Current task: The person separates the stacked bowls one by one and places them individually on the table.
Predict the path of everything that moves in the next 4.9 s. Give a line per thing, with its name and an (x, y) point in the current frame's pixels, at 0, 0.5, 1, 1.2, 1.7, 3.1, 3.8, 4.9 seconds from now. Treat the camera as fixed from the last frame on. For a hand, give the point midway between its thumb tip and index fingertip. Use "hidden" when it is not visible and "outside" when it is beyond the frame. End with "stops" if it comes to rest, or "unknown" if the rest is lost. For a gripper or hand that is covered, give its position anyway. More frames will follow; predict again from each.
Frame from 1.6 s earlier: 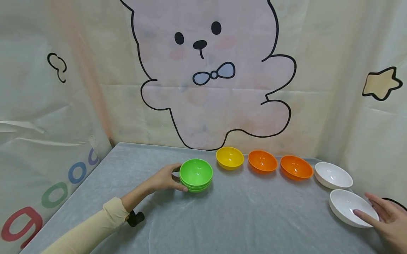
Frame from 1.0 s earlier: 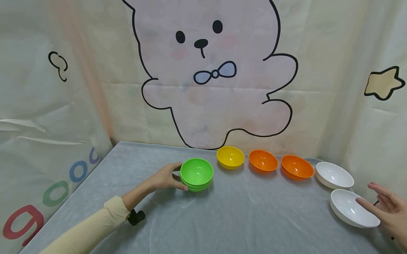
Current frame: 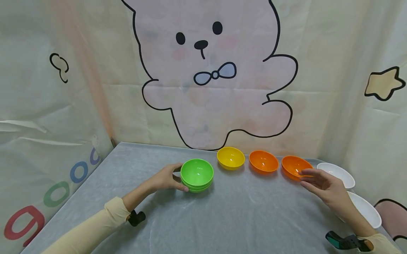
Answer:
green bowl: (197, 173) (197, 173) (197, 173) (197, 173) (197, 173) (197, 173) (196, 173) (204, 163)
right hand: (306, 179) (272, 176) (247, 169) (239, 168) (227, 168) (201, 171) (200, 172) (207, 163)

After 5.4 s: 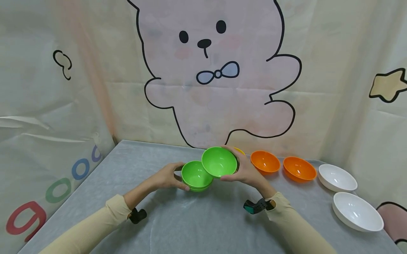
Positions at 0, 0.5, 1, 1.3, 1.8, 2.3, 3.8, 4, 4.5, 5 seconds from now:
green bowl: (219, 162) (229, 167) (246, 175) (256, 179) (273, 187) (289, 191) (309, 198) stops
right hand: (222, 162) (234, 167) (251, 174) (260, 179) (277, 186) (294, 191) (315, 198) (314, 196) (316, 193) (317, 185)

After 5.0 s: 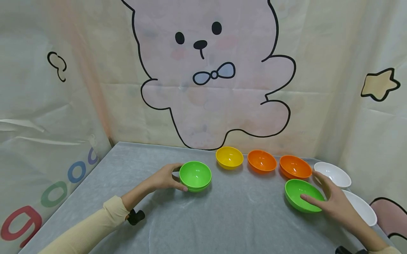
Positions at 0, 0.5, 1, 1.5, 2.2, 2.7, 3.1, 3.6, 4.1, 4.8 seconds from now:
green bowl: (195, 175) (195, 175) (195, 175) (195, 175) (195, 175) (195, 175) (196, 175) (199, 169) (210, 169) (226, 172)
green bowl: (195, 188) (195, 189) (195, 189) (196, 189) (196, 189) (195, 189) (195, 188) (194, 184) (193, 179) (195, 178)
right hand: (312, 183) (284, 179) (249, 173) (228, 170) (208, 174) (200, 175) (200, 175) (203, 168) (214, 169) (231, 173)

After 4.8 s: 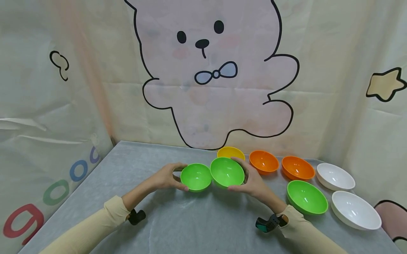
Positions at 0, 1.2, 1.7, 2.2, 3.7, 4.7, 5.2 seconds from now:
green bowl: (227, 173) (248, 182) (258, 186) (262, 188) stops
green bowl: (196, 178) (197, 177) (197, 177) (196, 177) (197, 178) (200, 178) (204, 178)
left hand: (190, 178) (191, 178) (191, 178) (191, 178) (191, 177) (197, 178) (202, 178)
right hand: (232, 173) (255, 182) (264, 185) (268, 186) stops

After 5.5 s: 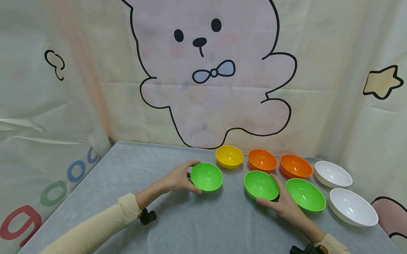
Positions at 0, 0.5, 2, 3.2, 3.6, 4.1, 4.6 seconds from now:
green bowl: (207, 178) (214, 178) (226, 179) stops
left hand: (204, 177) (210, 178) (224, 179) (222, 179) (216, 177) (209, 175) unknown
right hand: (267, 186) (267, 185) (268, 186) (268, 186) (268, 184) (269, 181) (271, 177)

